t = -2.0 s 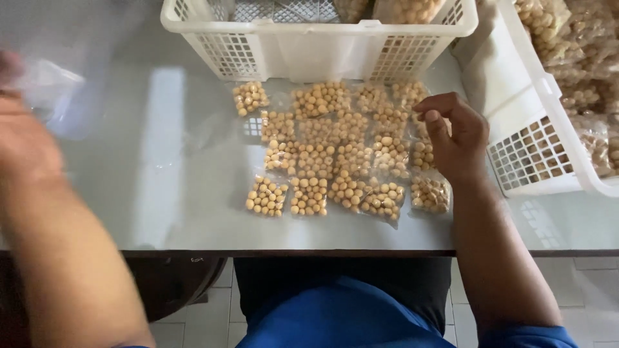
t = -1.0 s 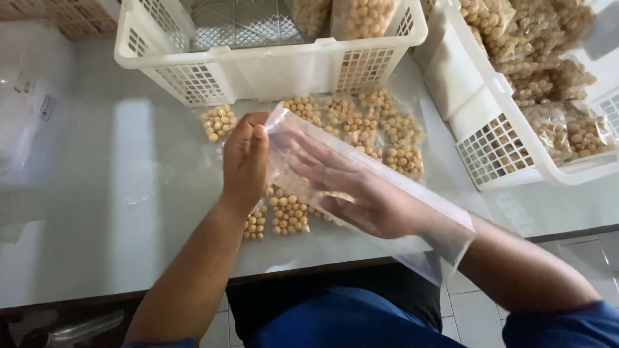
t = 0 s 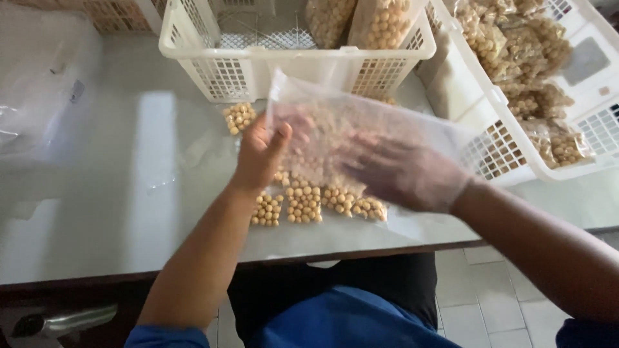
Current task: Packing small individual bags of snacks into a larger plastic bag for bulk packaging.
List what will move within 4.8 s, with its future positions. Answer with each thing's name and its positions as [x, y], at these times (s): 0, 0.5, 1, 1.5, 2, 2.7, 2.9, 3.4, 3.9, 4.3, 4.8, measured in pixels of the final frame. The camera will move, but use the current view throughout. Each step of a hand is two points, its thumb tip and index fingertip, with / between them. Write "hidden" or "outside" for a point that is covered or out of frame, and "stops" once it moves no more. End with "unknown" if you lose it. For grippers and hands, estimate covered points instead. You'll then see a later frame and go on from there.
large clear plastic bag: [366, 147] [315, 87] [313, 95] [297, 86] [299, 105] [316, 109] [316, 109] [311, 96] stops
small packet of round snacks: [414, 195] [414, 195] [414, 195] [409, 194] [416, 194] [473, 138] [431, 129] [446, 87] [491, 41] [435, 73] [508, 33]
left hand: [286, 126]/[300, 116] [224, 90]/[249, 83] [225, 106]/[248, 99] [218, 99]/[241, 92] [223, 103]/[248, 97] [231, 98]/[259, 93] [235, 103]/[260, 97] [224, 100]/[253, 95] stops
right hand: [376, 182]/[338, 163] [431, 191]/[430, 182] [408, 204]/[419, 189] [398, 216]/[403, 196] [428, 199]/[423, 194] [475, 149]/[501, 112] [430, 132]/[449, 105] [450, 90]/[470, 73] [497, 56]/[529, 42] [439, 84]/[460, 69] [505, 52]/[549, 35]

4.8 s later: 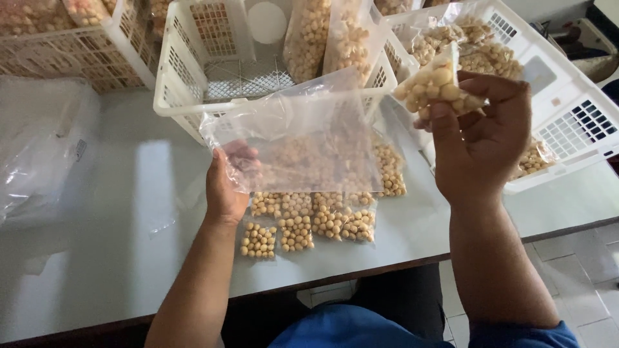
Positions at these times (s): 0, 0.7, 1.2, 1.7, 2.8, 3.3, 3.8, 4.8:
large clear plastic bag: [295, 138] [294, 141] [294, 144] [297, 150] [303, 153] [340, 181] [337, 184] [344, 167]
small packet of round snacks: [437, 89] [456, 78] [404, 115] [403, 130] [380, 154] [292, 185] [271, 183] [275, 187]
left hand: [216, 150]/[243, 143] [217, 151]/[245, 143] [217, 152]/[245, 144] [220, 153]/[247, 145] [228, 154]/[255, 152] [260, 164]/[286, 156] [270, 170]/[277, 167] [298, 202]/[278, 153]
right hand: [439, 102]/[468, 90] [447, 89]/[493, 94] [414, 115]/[431, 87] [417, 125]/[417, 89] [395, 162]/[392, 143] [318, 198]/[285, 188] [270, 204]/[257, 191] [295, 202]/[276, 169]

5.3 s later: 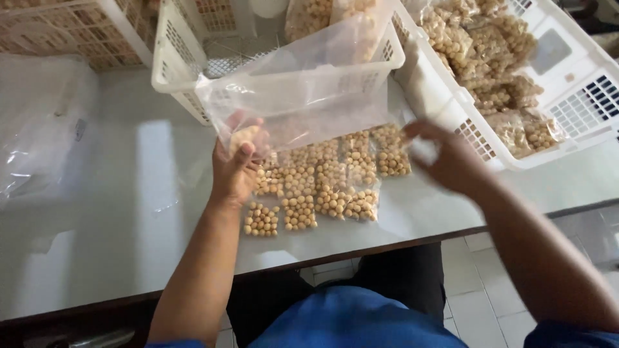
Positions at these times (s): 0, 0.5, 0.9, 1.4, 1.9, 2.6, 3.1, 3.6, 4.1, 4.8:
large clear plastic bag: [300, 92] [306, 107] [322, 132] [347, 151] [349, 154] [295, 105] [310, 116] [325, 137] [333, 151] [323, 135]
small packet of round snacks: [245, 139] [256, 144] [269, 153] [278, 163] [275, 169] hidden hidden hidden hidden hidden
small packet of round snacks: [393, 161] [407, 167] [419, 129] [293, 143] [276, 146] hidden hidden hidden hidden hidden
small packet of round snacks: [389, 136] [389, 136] [389, 136] [389, 136] [389, 136] [389, 136] [416, 139] [327, 148] [267, 145] [264, 135]
left hand: [248, 146]/[240, 113] [260, 150]/[249, 119] [275, 169]/[264, 119] [301, 188]/[281, 132] [298, 187]/[279, 126] [249, 146]/[231, 113] [266, 156]/[248, 120] [272, 167]/[265, 122] [284, 176]/[267, 133] [277, 169]/[251, 126]
right hand: [411, 157]/[406, 138] [408, 170]/[405, 159] [424, 165]/[421, 141] [321, 172]/[297, 155] [290, 168]/[275, 154] [394, 151]/[385, 125] [424, 144]/[430, 136] [375, 177]/[343, 150] [293, 153]/[268, 145] [310, 154]/[284, 137]

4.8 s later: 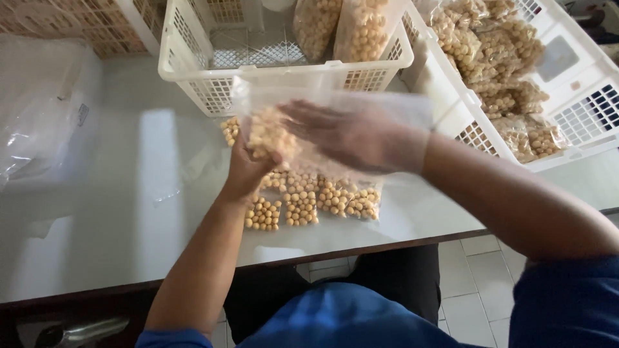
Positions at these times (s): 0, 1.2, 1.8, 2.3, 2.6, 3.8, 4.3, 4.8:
large clear plastic bag: [331, 130] [306, 104] [318, 122] [344, 145] [343, 148] [346, 156] [297, 94] [300, 98]
small packet of round snacks: hidden [405, 142] [436, 133] [355, 150] [310, 137] [283, 145] hidden hidden
small packet of round snacks: hidden hidden hidden hidden hidden hidden [372, 139] [388, 134]
left hand: [283, 163]/[257, 119] [264, 140]/[240, 106] [281, 150]/[258, 109] [295, 170]/[276, 124] [301, 175]/[282, 127] [304, 174]/[288, 133] [245, 136]/[240, 105] [252, 136]/[244, 111]
right hand: [318, 148]/[293, 130] [400, 150]/[403, 136] [446, 144]/[453, 124] [384, 173]/[373, 142] [333, 163]/[308, 129] [313, 157]/[278, 143] [415, 97]/[406, 84] [384, 156]/[397, 134]

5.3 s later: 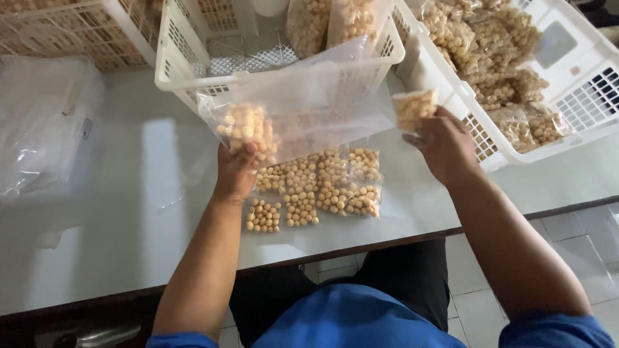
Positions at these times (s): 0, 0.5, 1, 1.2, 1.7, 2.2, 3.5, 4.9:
large clear plastic bag: [298, 104] [310, 124] [319, 132] [324, 140] [337, 147] [289, 99] [307, 119] [303, 129]
small packet of round snacks: [414, 108] [415, 115] [369, 135] [327, 145] [275, 134] hidden hidden hidden
small packet of round snacks: [364, 200] [364, 200] [364, 200] [364, 200] [364, 200] [364, 200] [355, 122] [300, 126]
left hand: [254, 146]/[246, 120] [263, 154]/[268, 125] [269, 159]/[272, 123] [279, 158]/[273, 131] [298, 172]/[287, 136] [242, 144]/[243, 118] [250, 151]/[259, 119] [251, 156]/[262, 120]
right hand: [421, 121]/[414, 113] [425, 133]/[429, 110] [383, 143]/[382, 132] [349, 159]/[339, 131] [311, 156]/[274, 123] [398, 110]/[393, 106] [377, 126]/[369, 103] [341, 143]/[320, 124]

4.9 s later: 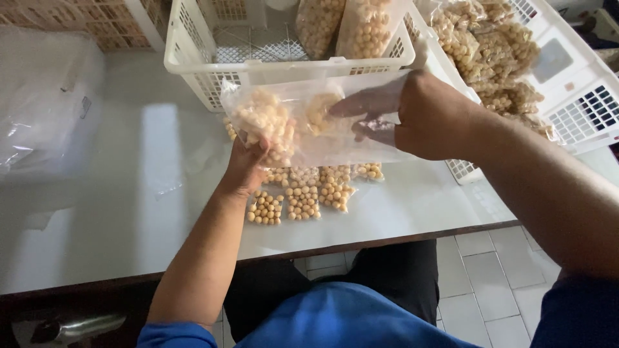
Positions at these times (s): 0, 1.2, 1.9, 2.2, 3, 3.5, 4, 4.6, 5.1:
large clear plastic bag: [317, 118] [339, 142] [337, 134] [336, 142] [343, 145] [344, 138] [352, 136] [293, 91] [304, 102]
small packet of round snacks: [321, 112] [313, 125] [291, 124] [288, 125] [285, 131] [289, 125] [281, 129] hidden hidden
small packet of round snacks: [368, 168] [368, 168] [368, 168] [368, 168] [368, 168] [368, 168] [368, 168] [368, 168] [383, 156]
left hand: [263, 142]/[273, 108] [263, 134]/[281, 119] [270, 140]/[285, 120] [266, 141]/[278, 126] [257, 123]/[273, 108] [268, 132]/[287, 110] [279, 152]/[284, 100] [214, 105]/[243, 99] [228, 112]/[251, 105]
right hand: [358, 133]/[338, 113] [352, 143]/[328, 114] [336, 155]/[299, 120] [334, 165]/[291, 135] [330, 171]/[288, 126] [317, 154]/[286, 120] [332, 150]/[296, 125] [383, 185]/[370, 151] [382, 176]/[384, 152]

